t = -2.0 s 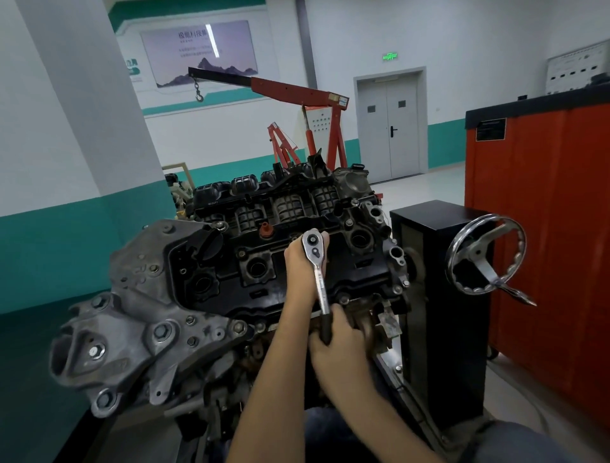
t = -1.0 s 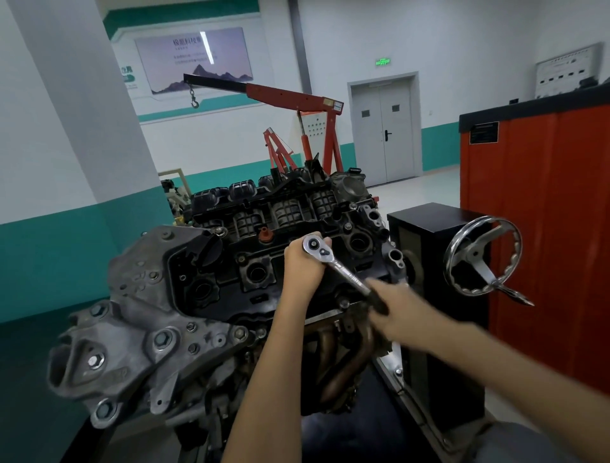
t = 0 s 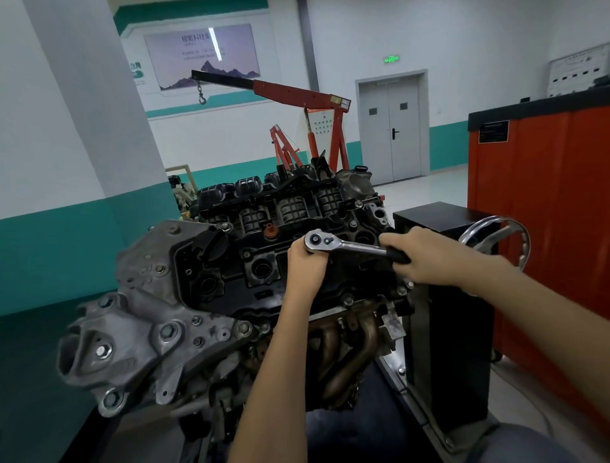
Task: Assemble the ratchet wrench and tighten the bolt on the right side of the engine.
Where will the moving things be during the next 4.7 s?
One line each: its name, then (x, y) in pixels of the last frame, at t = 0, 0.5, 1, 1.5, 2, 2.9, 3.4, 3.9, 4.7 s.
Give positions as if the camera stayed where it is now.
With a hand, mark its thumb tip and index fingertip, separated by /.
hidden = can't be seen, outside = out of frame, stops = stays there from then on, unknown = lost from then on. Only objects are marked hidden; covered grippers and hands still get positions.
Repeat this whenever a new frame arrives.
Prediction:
chrome ratchet wrench with black grip: (358, 247) (341, 274) (330, 285) (353, 252) (342, 279) (362, 254) (322, 284) (339, 280) (331, 282)
left hand: (325, 243)/(335, 247) (335, 237)/(318, 259) (337, 235)/(321, 254) (328, 238)/(328, 254) (336, 238)/(320, 255) (333, 241)/(342, 252) (329, 238)/(310, 250) (332, 237)/(319, 253) (331, 238)/(315, 252)
right hand: (389, 263)/(386, 255) (358, 318)/(354, 312) (323, 335)/(324, 330) (386, 272)/(387, 269) (355, 328)/(349, 320) (390, 284)/(385, 280) (319, 334)/(319, 328) (350, 329)/(353, 322) (336, 332)/(336, 321)

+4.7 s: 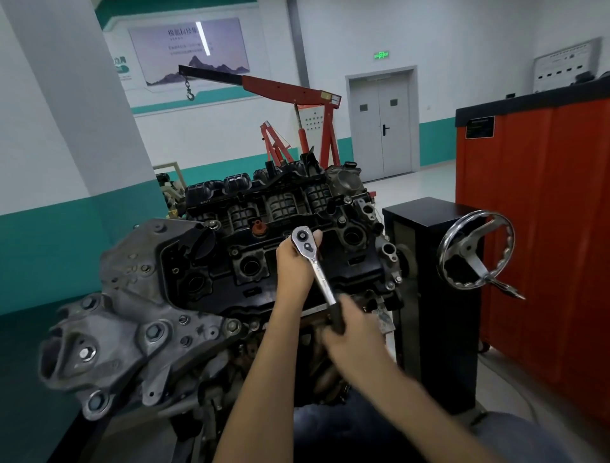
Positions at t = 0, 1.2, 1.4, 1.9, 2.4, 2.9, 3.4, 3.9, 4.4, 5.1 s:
chrome ratchet wrench with black grip: (320, 278) (354, 245) (338, 253) (347, 259) (315, 283) (339, 266) (350, 249) (310, 284) (334, 264) (343, 257)
left hand: (320, 234)/(304, 249) (320, 238)/(334, 244) (313, 235)/(311, 249) (323, 239)/(323, 253) (320, 233)/(307, 249) (320, 232)/(311, 252) (317, 240)/(328, 248) (320, 233)/(304, 249) (318, 235)/(312, 251) (316, 240)/(321, 252)
right hand: (326, 328)/(325, 316) (385, 269)/(377, 261) (370, 278)/(365, 268) (376, 291)/(362, 277) (309, 334)/(308, 320) (361, 305)/(363, 295) (382, 273)/(373, 262) (299, 334)/(303, 323) (360, 300)/(361, 289) (374, 288)/(371, 278)

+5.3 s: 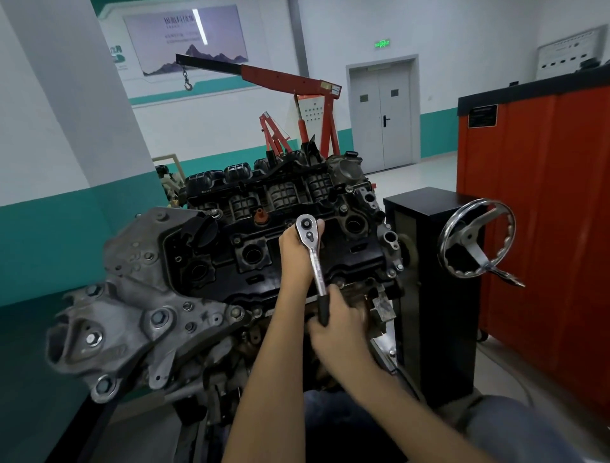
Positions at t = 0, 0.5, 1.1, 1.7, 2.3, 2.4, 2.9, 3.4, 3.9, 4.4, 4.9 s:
chrome ratchet wrench with black grip: (316, 269) (347, 238) (354, 236) (327, 266) (315, 272) (324, 269) (336, 261) (354, 232) (322, 270) (334, 263) (350, 235)
left hand: (323, 222)/(310, 238) (316, 231)/(323, 238) (319, 231)/(328, 240) (323, 225)/(307, 237) (322, 219)/(310, 236) (323, 221)/(314, 233) (322, 221)/(310, 240) (319, 230)/(333, 233) (324, 221)/(316, 240) (321, 224)/(318, 240) (315, 234)/(324, 238)
right hand: (312, 317)/(313, 303) (380, 263)/(374, 255) (386, 261)/(372, 249) (338, 315)/(331, 300) (307, 320)/(307, 300) (326, 318)/(321, 297) (354, 305)/(351, 290) (388, 251)/(378, 247) (324, 320)/(320, 308) (347, 308)/(347, 293) (385, 257)/(374, 249)

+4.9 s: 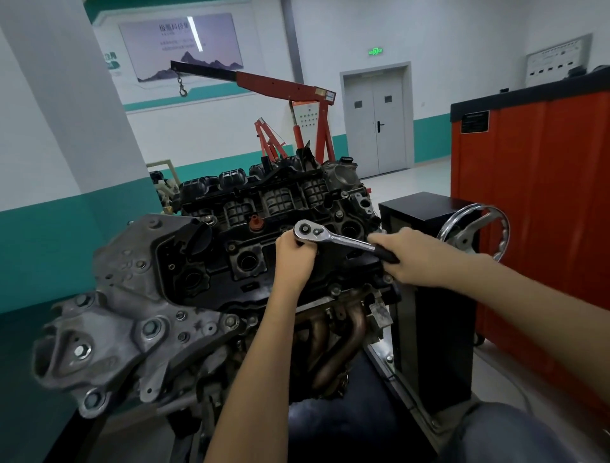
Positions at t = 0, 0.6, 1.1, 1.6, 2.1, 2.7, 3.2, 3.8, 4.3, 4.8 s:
chrome ratchet wrench with black grip: (346, 241) (342, 263) (309, 278) (342, 258) (347, 253) (321, 275) (325, 274) (342, 250) (341, 263) (317, 276)
left hand: (311, 240)/(319, 244) (319, 236)/(323, 251) (318, 226)/(303, 245) (316, 235)/(323, 246) (317, 236)/(323, 247) (319, 229)/(315, 245) (319, 227)/(310, 246) (316, 232)/(322, 243) (321, 231)/(326, 246) (312, 231)/(314, 238)
right hand: (381, 263)/(370, 255) (362, 307)/(352, 294) (301, 327)/(300, 311) (366, 295)/(363, 285) (376, 288)/(365, 277) (325, 325)/(319, 303) (333, 322)/(334, 306) (373, 277)/(368, 265) (365, 306)/(354, 292) (317, 326)/(318, 313)

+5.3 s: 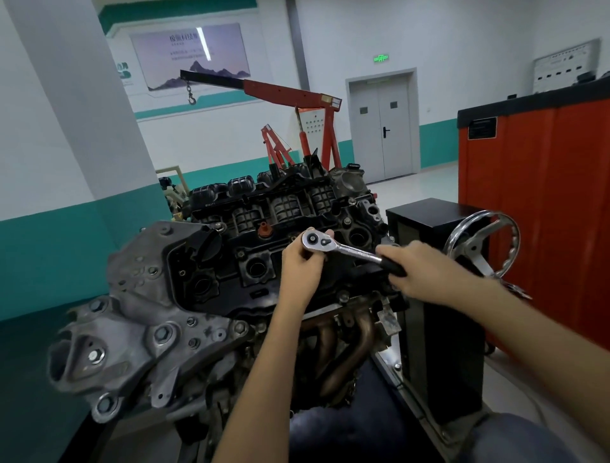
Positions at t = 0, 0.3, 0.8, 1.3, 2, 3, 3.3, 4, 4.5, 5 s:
chrome ratchet wrench with black grip: (354, 252) (323, 286) (350, 255) (355, 267) (343, 280) (359, 248) (334, 288) (348, 277) (362, 253) (345, 291)
left hand: (328, 237)/(333, 250) (316, 233)/(319, 248) (325, 235)/(320, 253) (335, 236)/(327, 254) (332, 234)/(323, 255) (323, 243)/(330, 254) (327, 229)/(321, 246) (324, 234)/(316, 247) (333, 247)/(321, 255) (328, 239)/(326, 247)
right hand: (387, 274)/(378, 264) (315, 338)/(316, 322) (382, 280)/(377, 270) (381, 309)/(369, 296) (358, 329)/(351, 315) (393, 261)/(384, 250) (335, 340)/(338, 334) (367, 321)/(370, 311) (390, 262)/(401, 258) (337, 341)/(346, 339)

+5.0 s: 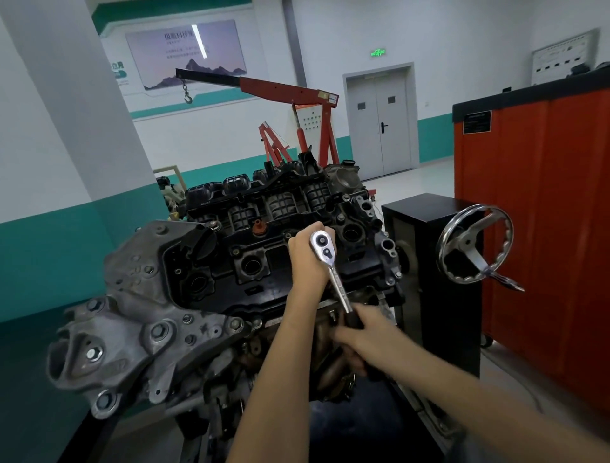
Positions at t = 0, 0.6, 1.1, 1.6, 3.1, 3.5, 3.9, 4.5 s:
chrome ratchet wrench with black grip: (338, 286) (338, 278) (349, 252) (346, 274) (340, 263) (335, 269) (341, 261) (318, 278)
right hand: (331, 336)/(339, 333) (334, 325)/(342, 327) (374, 264)/(389, 263) (360, 312)/(368, 315) (360, 299)/(363, 297) (347, 307)/(355, 306) (364, 298)/(364, 297) (318, 325)/(323, 325)

